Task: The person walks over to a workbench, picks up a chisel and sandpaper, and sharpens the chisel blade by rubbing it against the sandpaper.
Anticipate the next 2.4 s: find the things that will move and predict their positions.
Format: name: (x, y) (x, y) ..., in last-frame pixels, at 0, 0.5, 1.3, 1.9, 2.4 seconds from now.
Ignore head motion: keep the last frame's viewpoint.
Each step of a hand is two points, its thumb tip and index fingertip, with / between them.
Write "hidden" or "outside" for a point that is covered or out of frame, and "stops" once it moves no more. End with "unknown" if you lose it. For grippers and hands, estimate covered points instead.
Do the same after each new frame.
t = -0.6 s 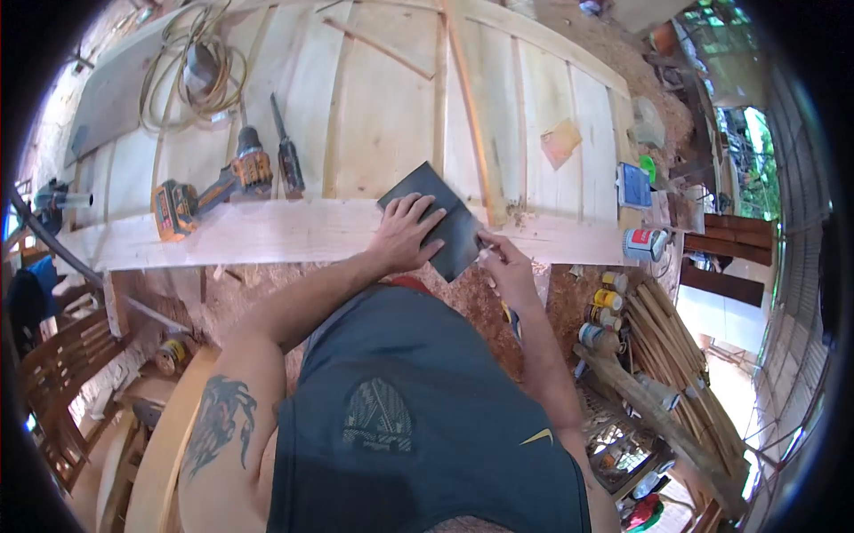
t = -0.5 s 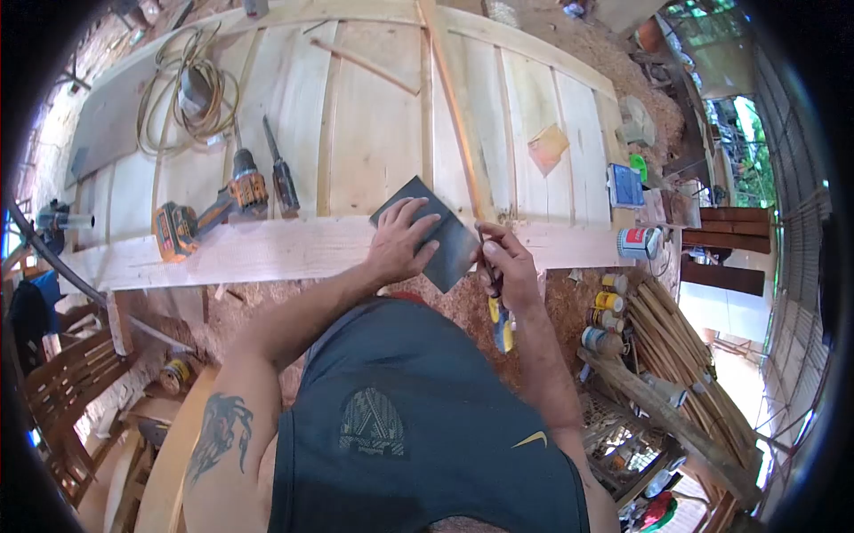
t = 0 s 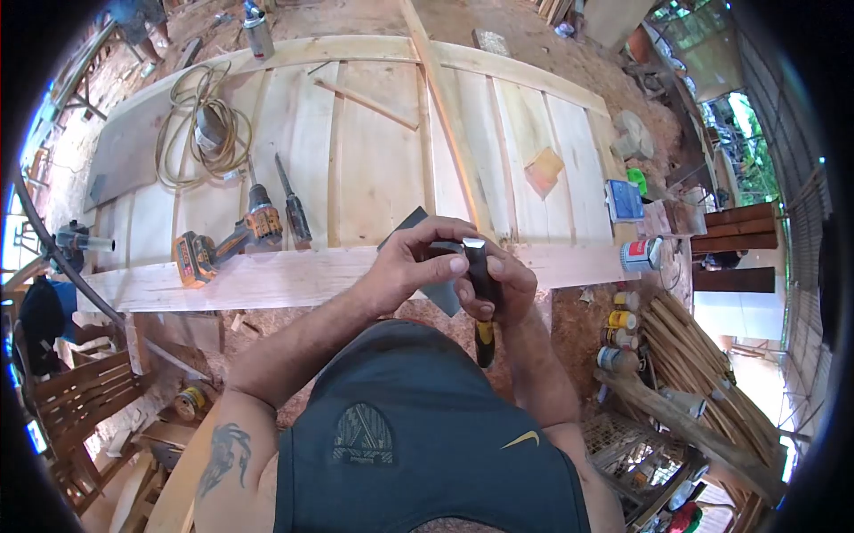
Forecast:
chisel with yellow and black handle: (480, 298) (478, 312) (470, 310) (464, 303) (457, 296)
left hand: (459, 262)/(471, 239) (455, 271)/(462, 271) (412, 237)/(422, 223) (430, 264)/(430, 261) (383, 210)/(394, 215)
right hand: (498, 259)/(454, 248) (481, 276)/(451, 270) (472, 279)/(453, 276) (451, 279)/(439, 274) (448, 263)/(431, 251)

